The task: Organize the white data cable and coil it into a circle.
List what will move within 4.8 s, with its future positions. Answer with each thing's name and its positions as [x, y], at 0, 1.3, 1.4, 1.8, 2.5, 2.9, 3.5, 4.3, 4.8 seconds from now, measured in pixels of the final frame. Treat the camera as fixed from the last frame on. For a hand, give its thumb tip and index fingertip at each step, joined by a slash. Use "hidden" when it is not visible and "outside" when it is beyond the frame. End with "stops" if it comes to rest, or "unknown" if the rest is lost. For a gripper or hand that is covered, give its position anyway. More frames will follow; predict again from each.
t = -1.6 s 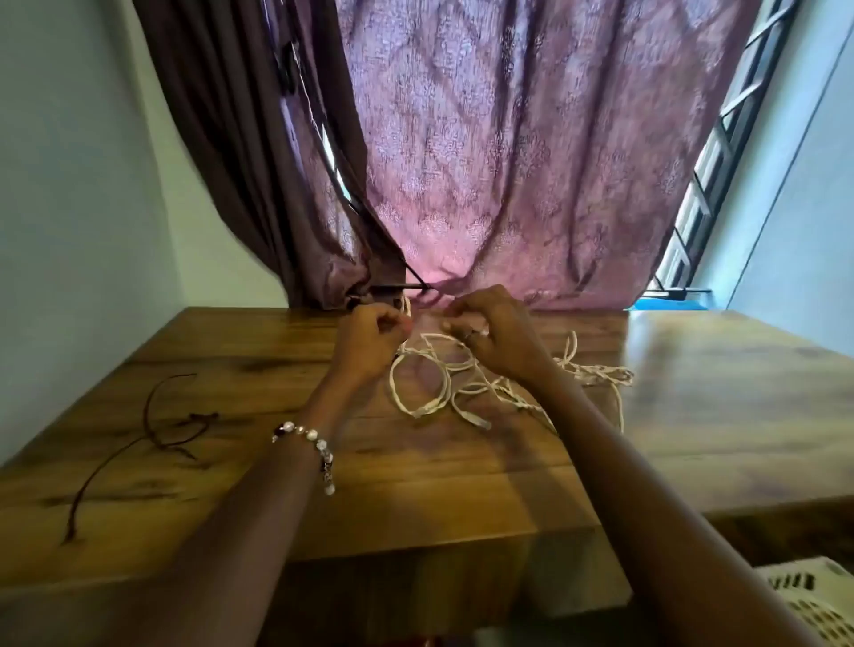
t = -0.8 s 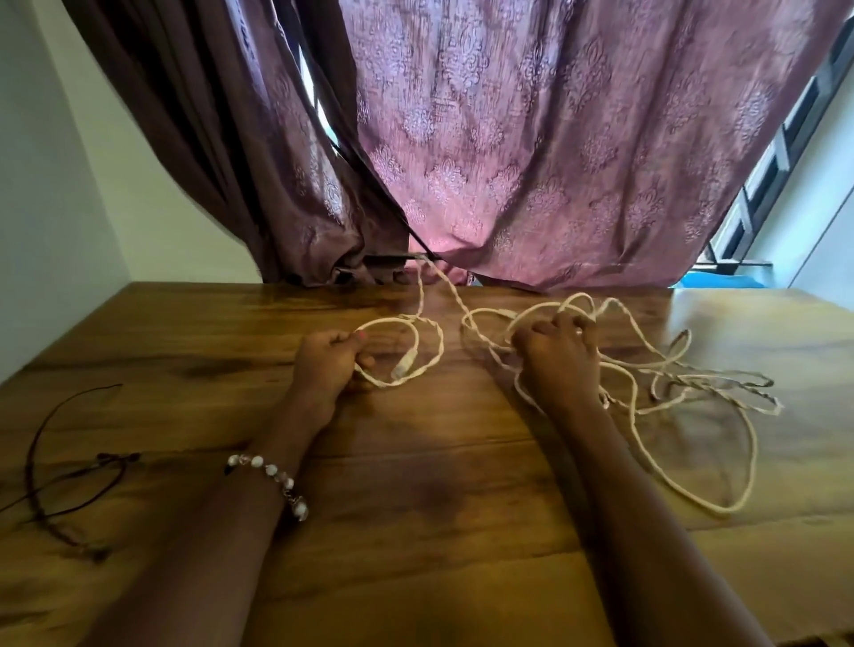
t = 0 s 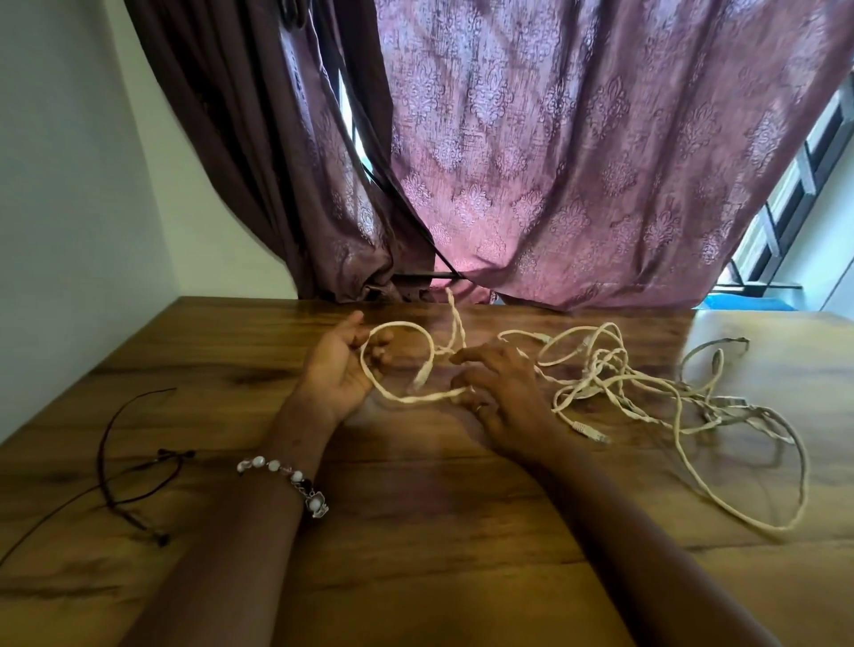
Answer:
twisted white data cable: [420, 374] [367, 329] [366, 335] [473, 369] [477, 376] [399, 243] [380, 281] [474, 332] [561, 282]
loose tangle of white cables: [647, 390] [647, 390] [647, 390] [688, 399] [671, 395] [668, 409] [661, 400] [655, 411] [658, 422]
left hand: [369, 335]/[372, 315] [291, 274]/[310, 264] [315, 284]/[332, 272] [356, 318]/[322, 301] [507, 366]/[510, 366] [329, 242]/[335, 234] [346, 271]/[349, 269] [487, 287]/[463, 243] [629, 282]/[601, 297]
right hand: [460, 392]/[451, 383] [419, 385]/[421, 374] [398, 370]/[394, 356] [570, 343]/[581, 327] [653, 315]/[659, 308] [692, 329]/[680, 316] [665, 372]/[654, 367] [659, 272]/[657, 264] [642, 281]/[638, 275]

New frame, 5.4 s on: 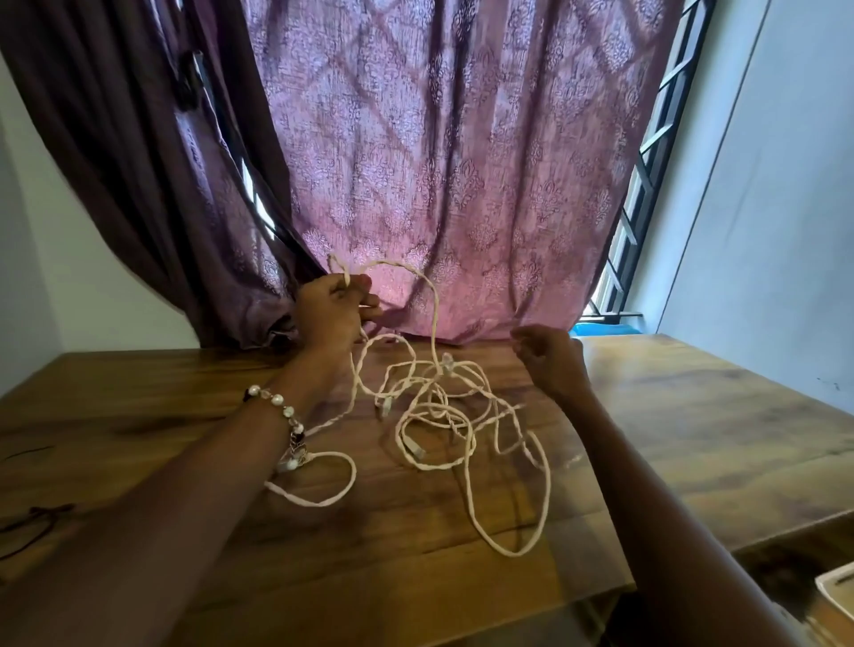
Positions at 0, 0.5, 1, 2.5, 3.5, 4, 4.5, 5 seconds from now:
twisted white data cable: [355, 360] [354, 365] [355, 380] [344, 391] [306, 431] [310, 408] [316, 375] [304, 371]
loose tangle of white cables: [460, 420] [462, 418] [470, 406] [489, 418] [522, 411] stops
left hand: [367, 283]/[369, 293] [375, 289]/[376, 303] [367, 298]/[348, 310] [359, 307]/[364, 317] [336, 377]/[327, 374] [313, 391]/[286, 418] [284, 400]/[272, 407] [268, 349]/[277, 359]
right hand: [519, 345]/[514, 331] [473, 370]/[472, 367] [504, 302]/[500, 284] [507, 369]/[499, 366] [356, 436]/[329, 422] [329, 435]/[328, 427] [335, 397]/[340, 398] [350, 368]/[360, 372]

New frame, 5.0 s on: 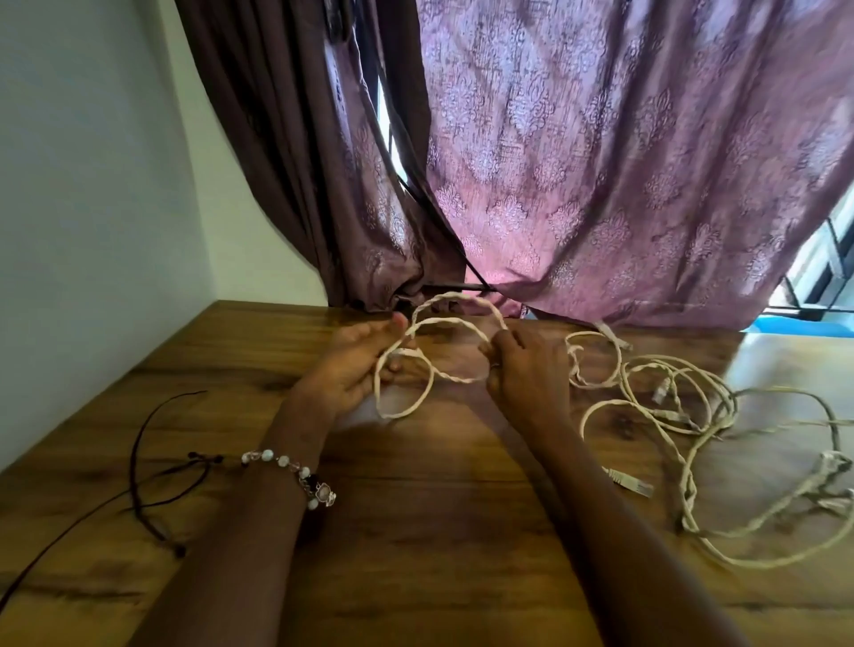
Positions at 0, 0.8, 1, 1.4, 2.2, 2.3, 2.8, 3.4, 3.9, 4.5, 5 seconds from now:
twisted white data cable: [440, 347] [467, 296] [431, 312] [424, 374] [437, 359] [425, 347] [411, 341] [427, 396] [463, 389] [453, 365] [435, 350]
left hand: [407, 318]/[414, 331] [382, 296]/[404, 302] [358, 276]/[381, 269] [383, 303]/[405, 310] [363, 294]/[376, 321] [351, 292]/[364, 313] [329, 288]/[342, 309] [416, 321]/[416, 326] [456, 390]/[432, 362] [440, 338]/[420, 374] [383, 293]/[371, 331]
right hand: [491, 349]/[500, 354] [534, 350]/[534, 340] [479, 366]/[484, 345] [417, 369]/[427, 363] [480, 367]/[489, 366] [478, 369]/[484, 370] [537, 304]/[520, 315] [465, 397]/[440, 389] [500, 416]/[489, 377] [535, 362]/[510, 324] [501, 340]/[506, 351]

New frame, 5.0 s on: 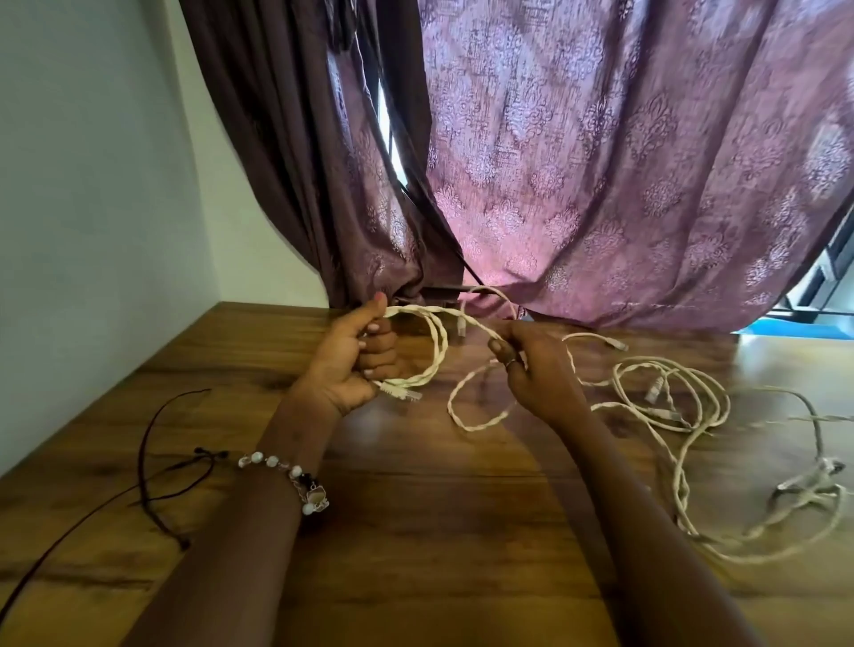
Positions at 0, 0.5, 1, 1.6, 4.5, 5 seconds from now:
twisted white data cable: [434, 350] [390, 322] [399, 348] [432, 367] [443, 370] [431, 370]
left hand: [383, 294]/[372, 330] [308, 281]/[332, 304] [409, 308]/[424, 331] [417, 325]/[409, 357] [434, 332]/[460, 358] [433, 332]/[432, 344]
right hand: [498, 339]/[502, 350] [509, 371]/[493, 347] [430, 376]/[424, 366] [482, 369]/[499, 362] [517, 315]/[515, 321] [483, 341]/[481, 337]

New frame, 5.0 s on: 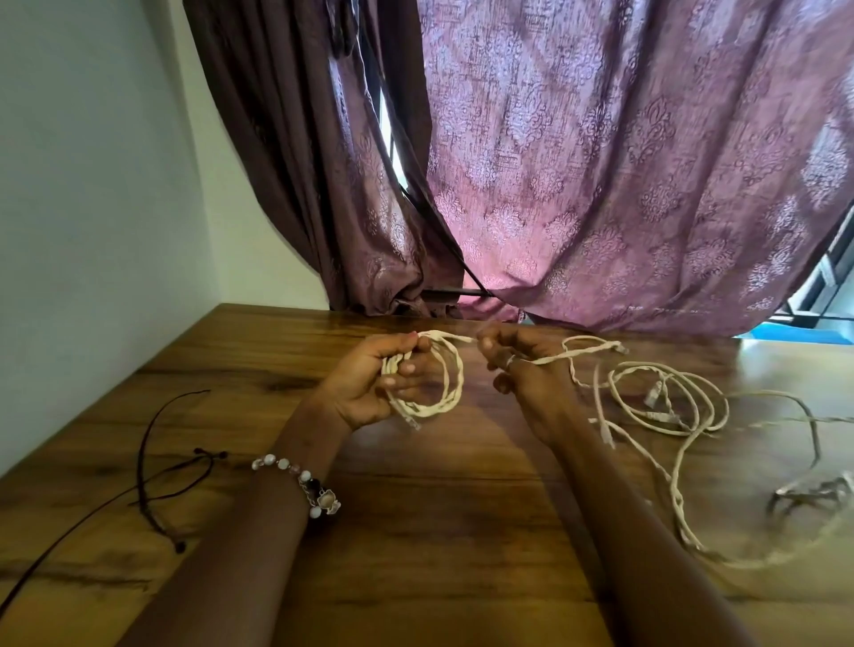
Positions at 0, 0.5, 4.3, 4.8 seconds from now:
twisted white data cable: [430, 374] [375, 340] [456, 392] [445, 397]
left hand: [432, 335]/[430, 348] [340, 297]/[350, 316] [441, 325]/[446, 373] [419, 346]/[435, 370]
right hand: [482, 345]/[480, 340] [461, 373]/[462, 359] [475, 361]/[466, 346] unknown

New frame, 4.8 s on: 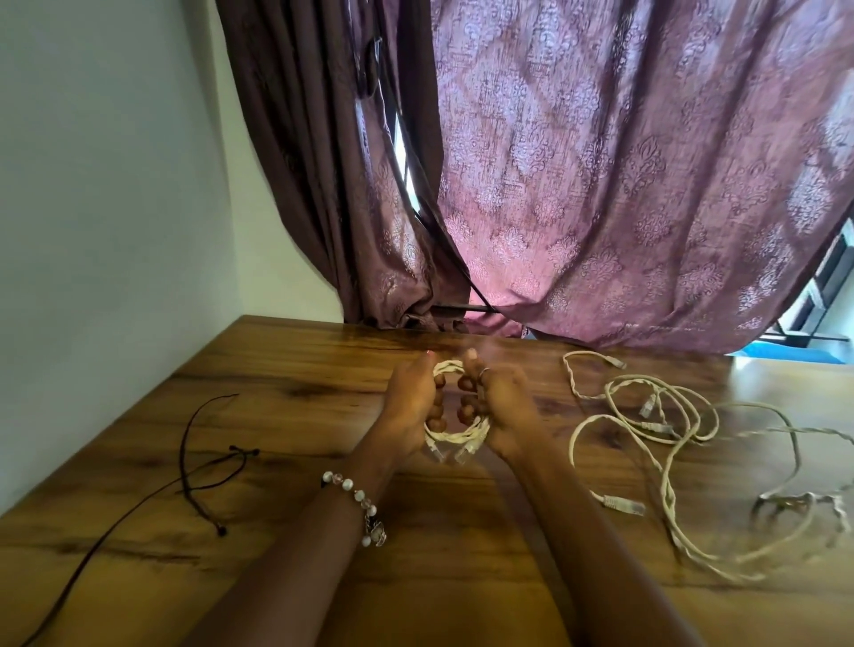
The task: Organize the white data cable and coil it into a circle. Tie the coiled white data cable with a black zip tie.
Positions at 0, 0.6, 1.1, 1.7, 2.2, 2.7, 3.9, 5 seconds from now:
twisted white data cable: [455, 403] [373, 452] [360, 451] [350, 450] [374, 443] [399, 432] [448, 391] [439, 397]
short black zip tie: [231, 472] [231, 472] [231, 472] [250, 446] [239, 366] [322, 369] [448, 388] hidden
left hand: [431, 356]/[446, 378] [340, 391]/[360, 415] [181, 439]/[183, 431] [243, 449]/[232, 465] [223, 370]/[234, 376] [315, 384]/[313, 386] [447, 394]/[444, 408] [449, 375]/[450, 384]

